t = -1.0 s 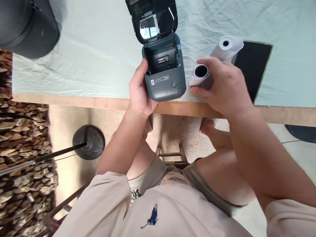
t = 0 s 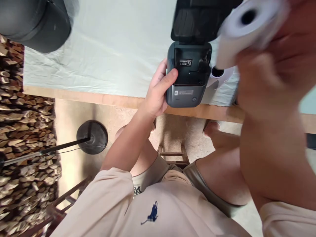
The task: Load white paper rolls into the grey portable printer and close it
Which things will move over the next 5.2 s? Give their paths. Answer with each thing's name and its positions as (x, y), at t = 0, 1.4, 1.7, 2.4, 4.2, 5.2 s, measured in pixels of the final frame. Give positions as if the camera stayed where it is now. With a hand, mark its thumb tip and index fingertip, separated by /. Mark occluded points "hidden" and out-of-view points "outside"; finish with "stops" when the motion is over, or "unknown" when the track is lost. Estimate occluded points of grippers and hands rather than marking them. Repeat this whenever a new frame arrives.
white paper roll with wide black core: (219, 75) (219, 75) (219, 75) (219, 75) (219, 75) (240, 37)
white paper roll with narrow core: (249, 28) (190, 82) (187, 84) (179, 90) (256, 40) (257, 56)
left hand: (175, 67)/(182, 58) (181, 91)/(173, 56) unknown

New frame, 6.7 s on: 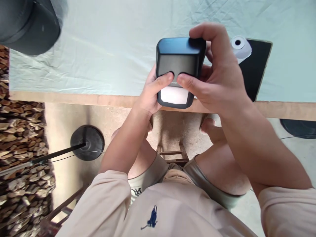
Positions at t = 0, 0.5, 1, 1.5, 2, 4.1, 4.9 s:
grey portable printer: (179, 71) (180, 70) (184, 72) (186, 74) (171, 63) (178, 67) (182, 68)
white paper roll with wide black core: (174, 95) (174, 90) (183, 71) (190, 77) (226, 35) hidden (211, 71)
white paper roll with narrow core: (239, 48) (239, 48) (239, 48) (239, 48) hidden hidden (182, 76)
left hand: (164, 72)/(176, 60) (157, 60)/(177, 65) (167, 56)/(187, 57) (178, 69)/(189, 50) (151, 54)/(178, 52) (163, 59)/(178, 51) (182, 81)/(179, 59)
right hand: (183, 79)/(191, 36) (185, 86)/(193, 35) (208, 63)/(208, 39) (195, 83)/(192, 63) (219, 55)/(220, 37) unknown

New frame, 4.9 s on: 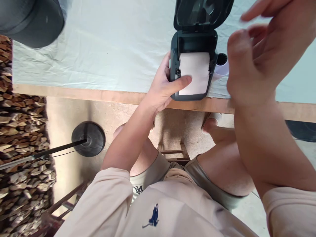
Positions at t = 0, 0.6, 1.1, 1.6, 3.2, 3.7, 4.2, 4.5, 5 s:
grey portable printer: (194, 63) (192, 62) (189, 66) (193, 65) (191, 73) (195, 70) (194, 67) (195, 67) (195, 70)
white paper roll with wide black core: (221, 65) (221, 65) (221, 65) (221, 65) (221, 65) (221, 65) (227, 72) (290, 46) (209, 67)
white paper roll with narrow core: (194, 70) (187, 86) (181, 95) (186, 86) (265, 96) (253, 68) (255, 69) stops
left hand: (192, 76)/(191, 53) (181, 64)/(193, 49) (174, 69)/(183, 57) (166, 54)/(189, 52) (174, 61)/(183, 67) (177, 56)/(191, 59) (177, 56)/(195, 56) (177, 57)/(193, 49) (182, 56)/(199, 43)
right hand: (230, 45)/(231, 27) (229, 37)/outside (195, 79)/(208, 25) (201, 84)/(207, 34) (265, 97)/(257, 78) (244, 80)/(259, 53) (214, 72)/(216, 58) (261, 58)/(309, 12) (208, 72)/(193, 55)

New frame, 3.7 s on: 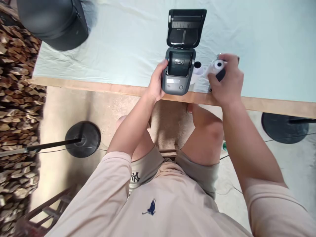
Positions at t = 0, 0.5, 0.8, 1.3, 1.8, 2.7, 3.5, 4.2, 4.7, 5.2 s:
white paper roll with wide black core: (197, 70) (195, 69) (212, 52) (181, 61) (181, 67) (178, 85) (171, 83) (180, 70) (199, 56) (220, 41)
left hand: (167, 58)/(177, 61) (167, 58)/(179, 60) (168, 59)/(178, 56) (170, 58)/(180, 51) (172, 58)/(180, 61) (177, 79)/(172, 51) (158, 58)/(171, 59) (171, 62)/(182, 51) (166, 57)/(178, 54) (165, 57)/(171, 58)
right hand: (211, 77)/(217, 61) (192, 71)/(193, 63) (212, 60)/(226, 40) (186, 68)/(176, 57) (180, 75)/(181, 65) (203, 52)/(207, 37) (182, 68)/(188, 43) (184, 68)/(181, 59) unknown

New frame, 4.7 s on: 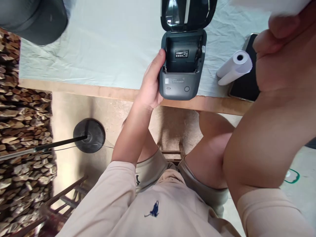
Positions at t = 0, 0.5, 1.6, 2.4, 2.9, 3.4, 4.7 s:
grey portable printer: (183, 63) (181, 63) (183, 63) (186, 67) (185, 71) (186, 70) (184, 69)
white paper roll with wide black core: (218, 44) (259, 12) hidden (238, 43) stops
white paper roll with narrow core: (234, 68) (234, 68) (242, 46) (187, 74) (180, 96) hidden (270, 50)
left hand: (163, 49)/(183, 44) (161, 50)/(173, 50) (164, 50)/(181, 35) (179, 72)/(175, 43) (176, 69)/(172, 37) unknown

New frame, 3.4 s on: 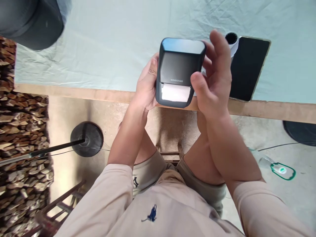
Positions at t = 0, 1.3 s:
right hand: (194, 77)/(212, 34) (248, 58)/(240, 36)

